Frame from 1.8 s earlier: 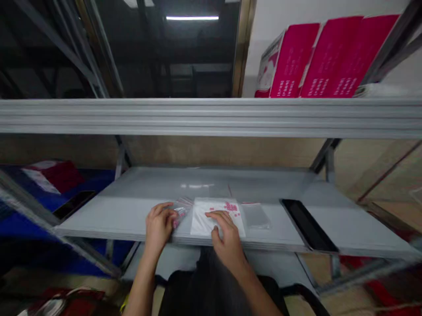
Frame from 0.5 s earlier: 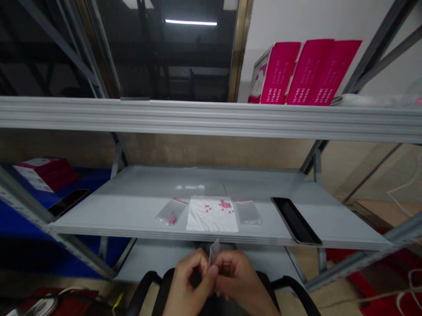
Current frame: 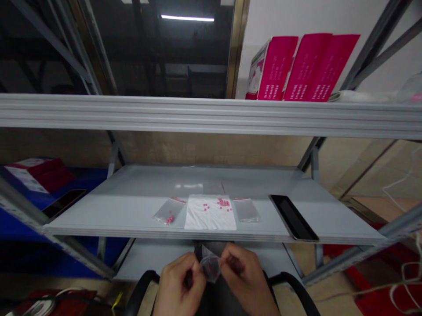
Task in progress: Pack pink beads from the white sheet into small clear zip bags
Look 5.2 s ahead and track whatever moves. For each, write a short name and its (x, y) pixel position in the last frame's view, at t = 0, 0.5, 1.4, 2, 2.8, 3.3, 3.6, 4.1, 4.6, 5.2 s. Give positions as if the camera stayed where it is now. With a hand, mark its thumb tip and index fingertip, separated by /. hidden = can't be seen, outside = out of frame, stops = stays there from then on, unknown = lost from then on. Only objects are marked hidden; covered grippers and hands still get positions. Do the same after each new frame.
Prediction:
small clear zip bag: (210, 264) (211, 269) (208, 267) (213, 284) (185, 228) (195, 200) (198, 202) (198, 201) (202, 208) (222, 248)
left hand: (202, 267)/(195, 291) (215, 281)/(213, 248) (221, 286)/(216, 253) (212, 290)/(223, 259) (191, 236)/(189, 213) (195, 209)/(199, 195) (196, 212)/(200, 197) (197, 211)/(201, 198) (207, 212)/(201, 196) (215, 225)/(213, 234)
right hand: (216, 262)/(224, 275) (227, 269)/(231, 274) (218, 274)/(213, 271) (222, 261)/(215, 276) (250, 218)/(234, 214) (213, 189)/(204, 193) (211, 192)/(203, 195) (210, 191)/(203, 195) (209, 208)/(213, 197) (226, 227)/(227, 236)

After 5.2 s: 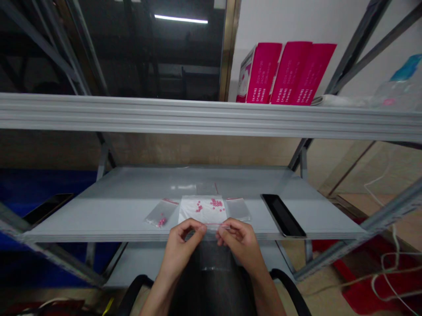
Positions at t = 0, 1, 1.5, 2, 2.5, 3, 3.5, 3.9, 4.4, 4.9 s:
small clear zip bag: (212, 248) (208, 247) (208, 238) (211, 211) (211, 182) (206, 183) (208, 189) stops
small clear zip bag: (162, 213) (162, 213) (162, 213) (162, 213) (162, 213) (162, 213) (162, 209) (178, 219) (196, 257) (197, 282)
left hand: (207, 226)/(205, 234) (205, 233)/(206, 238) (200, 226)/(202, 230) (203, 195)/(206, 199) (209, 175)/(208, 171) (199, 173)/(198, 170) (157, 218)/(161, 217) (168, 229)/(177, 228) (191, 258)/(186, 266) (197, 270)/(196, 289)
right hand: (217, 228)/(219, 237) (210, 232)/(210, 239) (215, 227)/(207, 227) (217, 206)/(211, 197) (214, 179)/(216, 177) (210, 183)/(209, 182) (178, 224)/(162, 218) (192, 221)/(194, 226) (189, 268)/(197, 268) (202, 272)/(205, 285)

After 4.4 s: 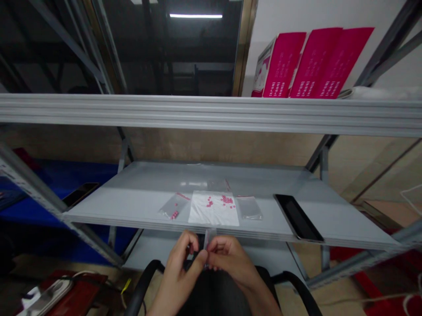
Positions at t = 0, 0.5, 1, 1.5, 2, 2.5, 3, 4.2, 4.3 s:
small clear zip bag: (209, 244) (209, 267) (197, 261) (199, 255) (195, 257) (197, 248) (199, 273) (198, 192) (200, 194)
left hand: (202, 248)/(197, 255) (207, 259)/(206, 276) (201, 257)/(196, 275) (205, 269)/(201, 245) (212, 261)/(207, 239) (214, 257)/(210, 240) (202, 262)/(218, 246) (200, 200)/(204, 191) (199, 203)/(203, 195)
right hand: (200, 257)/(207, 258) (212, 262)/(214, 274) (211, 264)/(214, 273) (217, 259)/(219, 267) (218, 249)/(221, 260) (206, 255)/(198, 257) (217, 251)/(207, 260) (216, 186)/(208, 189) (215, 187)/(207, 190)

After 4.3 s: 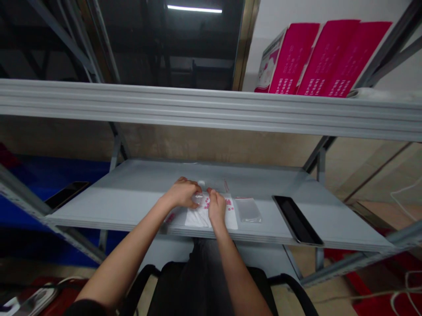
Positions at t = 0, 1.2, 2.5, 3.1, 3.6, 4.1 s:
small clear zip bag: (199, 198) (211, 238) (217, 245) (215, 240) (216, 184) (218, 185)
left hand: (196, 205)/(201, 196) (208, 217)/(209, 218) (208, 230)/(209, 240) (205, 224)/(212, 222) unknown
right hand: (213, 188)/(205, 191) (214, 226)/(216, 228) (222, 232)/(223, 234) (217, 226)/(213, 226) (223, 168)/(224, 166) (181, 218)/(171, 212)

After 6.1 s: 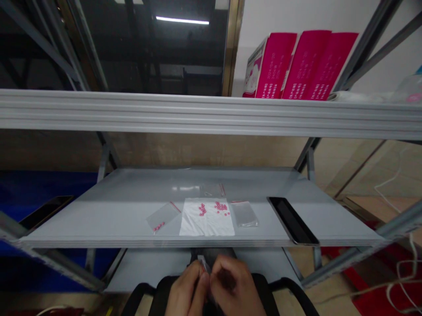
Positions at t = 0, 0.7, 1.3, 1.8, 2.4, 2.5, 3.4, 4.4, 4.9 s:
small clear zip bag: (204, 266) (213, 264) (209, 252) (210, 263) (209, 275) (206, 271) (207, 267) (191, 207) (193, 206)
right hand: (207, 276)/(216, 290) (221, 260)/(226, 270) (211, 263)/(204, 266) (220, 256)/(215, 269) (216, 257)/(211, 271) (216, 256)/(211, 269) (219, 252)/(208, 254) (208, 195)/(201, 195) (205, 198)/(198, 196)

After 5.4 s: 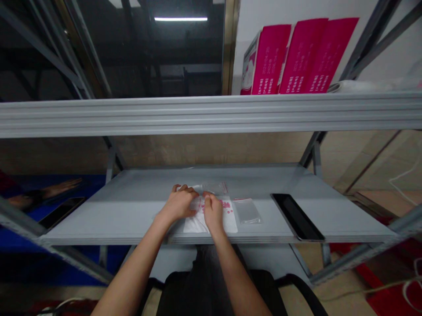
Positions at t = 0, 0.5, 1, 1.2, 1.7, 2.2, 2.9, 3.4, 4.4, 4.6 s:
small clear zip bag: (198, 203) (198, 217) (211, 249) (213, 250) (211, 251) (213, 253) (215, 188) stops
small clear zip bag: (167, 216) (167, 216) (167, 216) (167, 216) (167, 216) (167, 216) (167, 216) (165, 214) (202, 264) (206, 263)
left hand: (193, 210)/(199, 199) (205, 223)/(197, 200) (202, 230)/(202, 234) (204, 231)/(204, 237) (207, 240)/(208, 246) (204, 243)/(208, 249) (169, 214)/(169, 210) (169, 222)/(170, 222) (196, 277)/(195, 289) (209, 281)/(200, 300)
right hand: (207, 196)/(202, 193) (203, 215)/(205, 214) (215, 234)/(218, 240) (221, 234)/(225, 246) (215, 245)/(215, 239) (221, 243)/(216, 250) (220, 176)/(221, 174) (181, 226)/(172, 221) (197, 283)/(200, 280) (199, 295)/(208, 291)

